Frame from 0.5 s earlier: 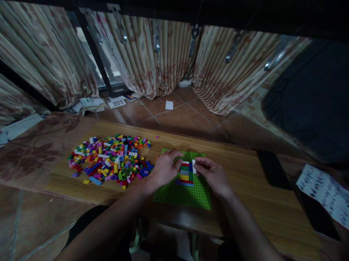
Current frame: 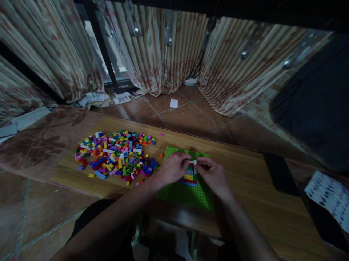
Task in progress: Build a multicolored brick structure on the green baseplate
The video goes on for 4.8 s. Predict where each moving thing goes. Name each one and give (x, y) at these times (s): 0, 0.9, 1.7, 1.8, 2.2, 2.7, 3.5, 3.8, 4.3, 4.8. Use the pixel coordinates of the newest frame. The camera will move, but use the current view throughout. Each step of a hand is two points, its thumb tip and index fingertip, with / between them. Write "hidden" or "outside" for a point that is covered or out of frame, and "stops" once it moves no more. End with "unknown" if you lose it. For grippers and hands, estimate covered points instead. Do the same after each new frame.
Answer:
short light blue brick: (130, 146) (130, 146) (130, 146) (130, 146) (130, 146) (130, 146) (128, 150) (127, 147) (191, 150) (204, 169)
left hand: (188, 161)/(193, 160) (189, 162)/(194, 164) (188, 160)/(193, 160) (188, 159)/(193, 159) (146, 125)/(155, 129) (204, 193)/(199, 182) (185, 172)/(184, 170) (185, 174)/(184, 171) (167, 152)/(173, 151) (185, 159)/(188, 155)
right hand: (195, 165)/(195, 161) (194, 164)/(194, 164) (198, 164)/(197, 161) (199, 163)/(198, 161) (210, 160)/(211, 158) (147, 157)/(148, 156) (128, 154)/(128, 145) (129, 151)/(129, 150) (188, 158)/(192, 147) (202, 173)/(200, 163)

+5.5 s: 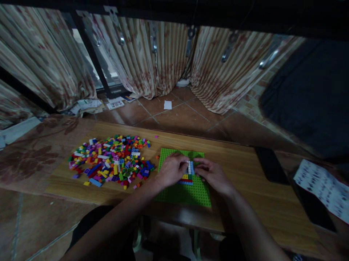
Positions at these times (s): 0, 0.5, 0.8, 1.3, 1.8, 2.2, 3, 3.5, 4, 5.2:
long white brick: hidden hidden hidden hidden hidden hidden hidden hidden (128, 159) (141, 166)
left hand: (187, 164)/(190, 164) (183, 161)/(188, 158) (183, 159)/(187, 158) (186, 164)/(190, 163) (186, 164)/(190, 164) (186, 164)/(190, 165) (145, 132)/(151, 130) outside/(16, 129) outside/(20, 130) (120, 138)/(125, 146)
right hand: (195, 170)/(192, 161) (192, 172)/(190, 164) (195, 168)/(194, 162) (191, 167)/(189, 163) (190, 167)/(189, 162) (189, 167)/(190, 164) (210, 157)/(210, 158) (120, 192)/(117, 189) (119, 181)/(116, 178) (142, 172)/(146, 173)

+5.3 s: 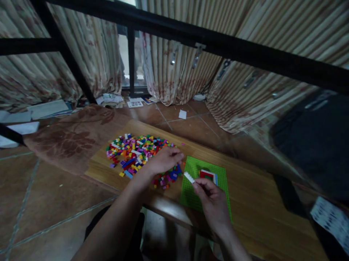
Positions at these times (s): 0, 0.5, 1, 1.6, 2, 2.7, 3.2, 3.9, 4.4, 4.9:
long white brick: (189, 178) (220, 190) (208, 175) stops
left hand: (184, 156)/(181, 165) (199, 180)/(193, 187) (202, 172)/(199, 179) (203, 172)/(199, 179) (205, 175)/(201, 181) (205, 175)/(201, 179) (205, 172)/(201, 178) (203, 169)/(201, 177) (209, 157)/(205, 167) (231, 188)/(218, 180)
right hand: (194, 184)/(191, 184) (230, 195)/(224, 194) (217, 178)/(212, 177) (221, 177)/(216, 175) (220, 175)/(215, 175) (215, 176)/(214, 174) (214, 175)/(213, 174) (223, 173)/(219, 174) (225, 176)/(223, 175) (161, 171)/(160, 172)

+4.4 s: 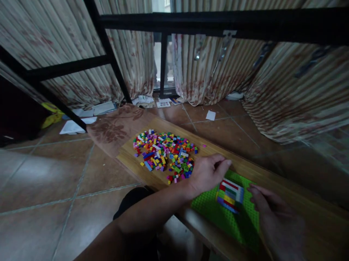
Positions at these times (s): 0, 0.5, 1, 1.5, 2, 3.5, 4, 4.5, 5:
long light blue brick: (148, 166) (148, 166) (148, 166) (148, 167) hidden (228, 188) stops
left hand: (230, 162)/(224, 173) (254, 203)/(239, 190) (234, 179)/(226, 178) (225, 175)/(220, 177) (192, 143)/(196, 155) (224, 183)/(222, 188) stops
right hand: (252, 189)/(250, 188) (175, 167)/(175, 168) (159, 164)/(157, 161) (148, 171)/(149, 171) unknown

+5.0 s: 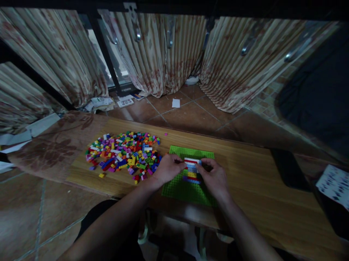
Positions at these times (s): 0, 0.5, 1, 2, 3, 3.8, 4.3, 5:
long white brick: (116, 151) (116, 151) (116, 151) (116, 151) (116, 151) (114, 154) (141, 150) (188, 183)
left hand: (185, 164)/(185, 169) (186, 158)/(182, 166) (188, 160)/(185, 164) (53, 118)/(79, 122) (10, 131)/(32, 131) (15, 131)/(34, 132) (121, 135)/(127, 139) (188, 184)/(188, 187)
right hand: (197, 164)/(199, 162) (204, 160)/(203, 160) (200, 163)/(201, 162) (140, 189)/(140, 186) (114, 159)/(113, 158) (119, 154)/(119, 155) (145, 152)/(145, 153) (195, 186)/(189, 185)

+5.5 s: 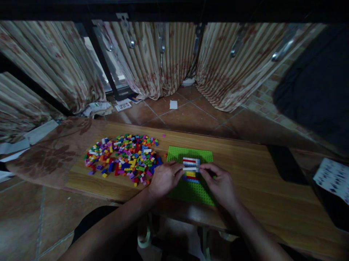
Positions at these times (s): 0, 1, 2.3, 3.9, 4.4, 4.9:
left hand: (184, 171)/(184, 171) (184, 170)/(181, 172) (184, 165)/(182, 172) (186, 157)/(185, 149) (182, 170)/(176, 144) (197, 224)/(207, 198)
right hand: (201, 170)/(198, 169) (200, 169)/(198, 168) (195, 166)/(198, 167) (208, 168)/(204, 154) (211, 165)/(210, 153) (143, 151)/(144, 146)

